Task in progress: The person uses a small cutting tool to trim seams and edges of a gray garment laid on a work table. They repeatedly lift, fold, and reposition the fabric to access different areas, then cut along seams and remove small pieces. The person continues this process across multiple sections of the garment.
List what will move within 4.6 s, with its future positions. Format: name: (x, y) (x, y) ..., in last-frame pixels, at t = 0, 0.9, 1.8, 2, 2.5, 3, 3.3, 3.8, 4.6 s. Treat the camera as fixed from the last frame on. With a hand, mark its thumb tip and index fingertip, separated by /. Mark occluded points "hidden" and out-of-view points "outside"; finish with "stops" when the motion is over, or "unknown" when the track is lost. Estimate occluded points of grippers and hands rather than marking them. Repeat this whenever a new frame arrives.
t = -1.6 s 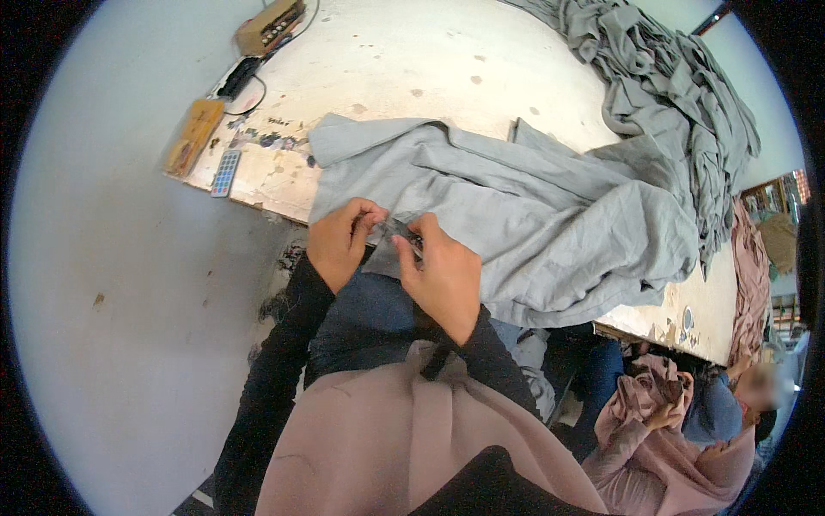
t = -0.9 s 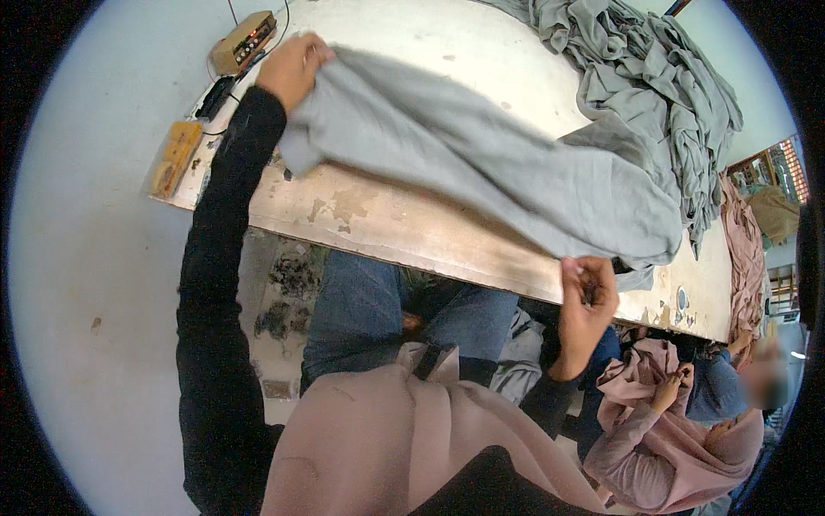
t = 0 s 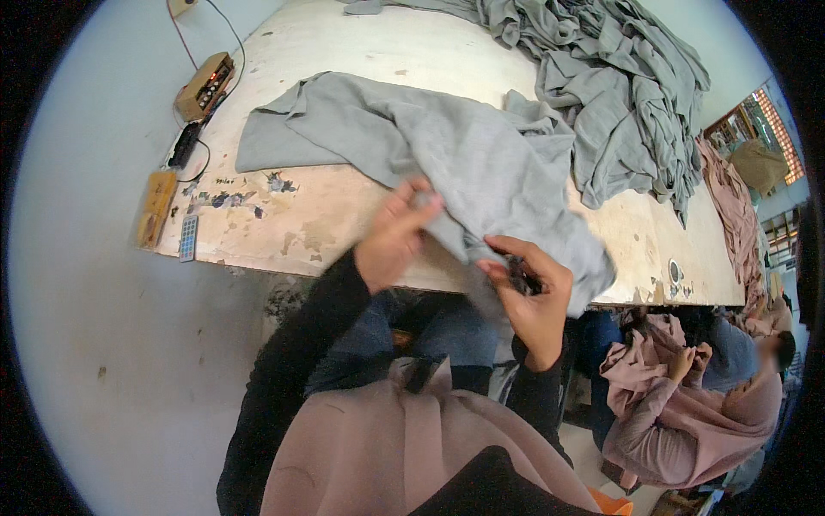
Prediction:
gray garment: (464, 168) (380, 188) (461, 206) (452, 215) (458, 217) (457, 217) (458, 220) stops
black thread snips: (521, 275) hidden (428, 307) (420, 317) (404, 328) (413, 328) (422, 328) (410, 339) (459, 333)
left hand: (429, 202)/(430, 189) (164, 173)/(171, 147) (366, 333)/(371, 303) (387, 326)/(390, 298) (386, 330)/(392, 294) (389, 333)/(392, 286) (390, 332)/(389, 282) (392, 338)/(392, 283) (379, 353)/(401, 280)
right hand: (494, 281)/(492, 252) (654, 199)/(660, 187) (406, 312)/(406, 286) (399, 319)/(407, 306) (393, 331)/(406, 324) (397, 331)/(407, 318) (397, 332)/(408, 309) (392, 338)/(412, 327) (444, 328)/(441, 316)

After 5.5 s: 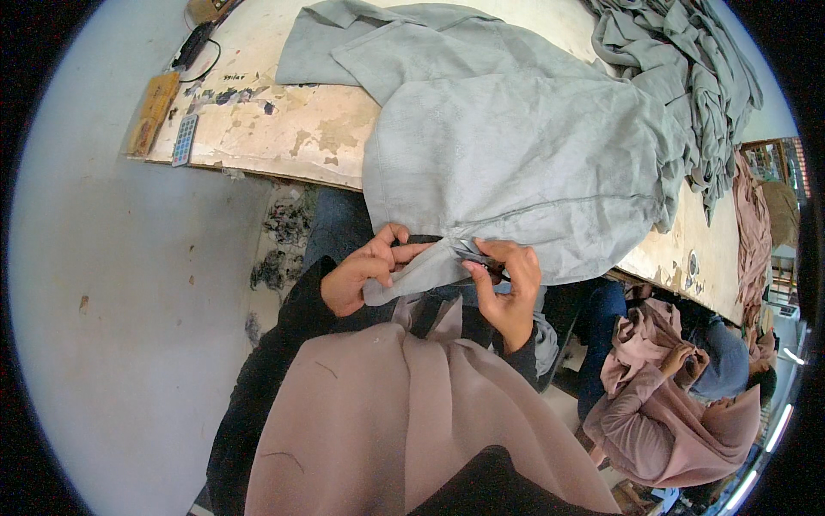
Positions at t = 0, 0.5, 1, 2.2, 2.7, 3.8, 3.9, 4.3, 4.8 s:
gray garment: (505, 148) (506, 148) (506, 146) (491, 142) (506, 131) (516, 134) (517, 135) (520, 123) (513, 133)
black thread snips: (487, 262) (492, 262) (478, 244) (566, 191) (548, 189) (560, 248) (557, 245) (556, 174) (574, 208)
left hand: (380, 283)/(405, 238) (439, 267)/(452, 245) (426, 244)/(445, 254) (325, 98)/(322, 125) (460, 133)/(444, 116) (415, 110)/(411, 113) (405, 102)/(403, 102) (495, 168)/(498, 153) (404, 86)/(396, 85)
right hand: (469, 261)/(478, 248) (470, 260)/(484, 243) (459, 248)/(470, 233) (546, 177)/(562, 172) (538, 181)/(553, 176) (540, 236)/(555, 231) (536, 233)/(551, 226) (544, 165)/(552, 163) (557, 187)/(587, 181)

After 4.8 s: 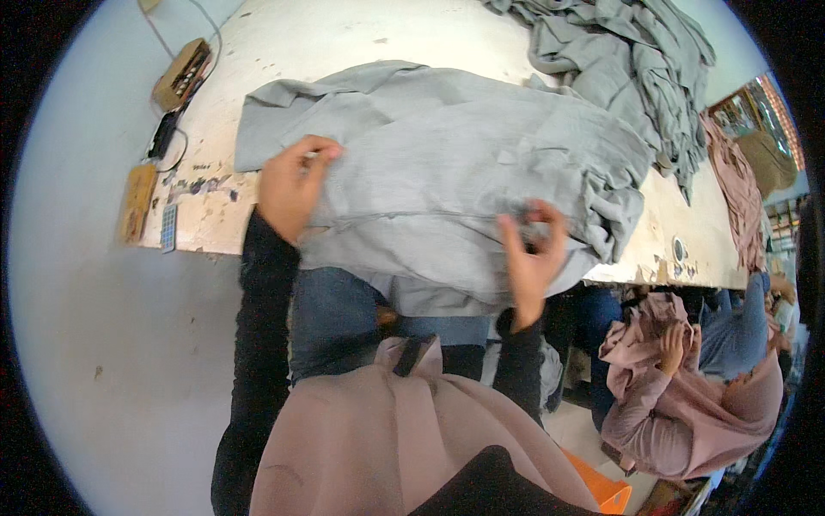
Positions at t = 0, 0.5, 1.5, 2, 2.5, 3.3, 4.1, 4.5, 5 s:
gray garment: (451, 178) (454, 175) (447, 163) (418, 153) (419, 150) (424, 149) (427, 146) (427, 146) (448, 156)
black thread snips: (530, 235) (671, 136) (529, 167) (380, 228) (362, 237) (383, 220) (362, 237) (363, 236) (481, 296)
left hand: (341, 158)/(337, 156) (287, 78)/(276, 69) (340, 156)/(347, 135) (334, 238)/(324, 221) (328, 218)/(321, 215) (338, 218)/(336, 208) (316, 193)/(315, 192) (315, 192)/(310, 189) (318, 267)/(348, 248)
right hand: (508, 219)/(539, 204) (651, 122)/(668, 122) (522, 168)/(518, 141) (358, 236)/(368, 220) (344, 235)/(368, 235) (368, 219)/(382, 233) (346, 235)/(369, 239) (346, 237)/(372, 237) (481, 296)/(480, 285)

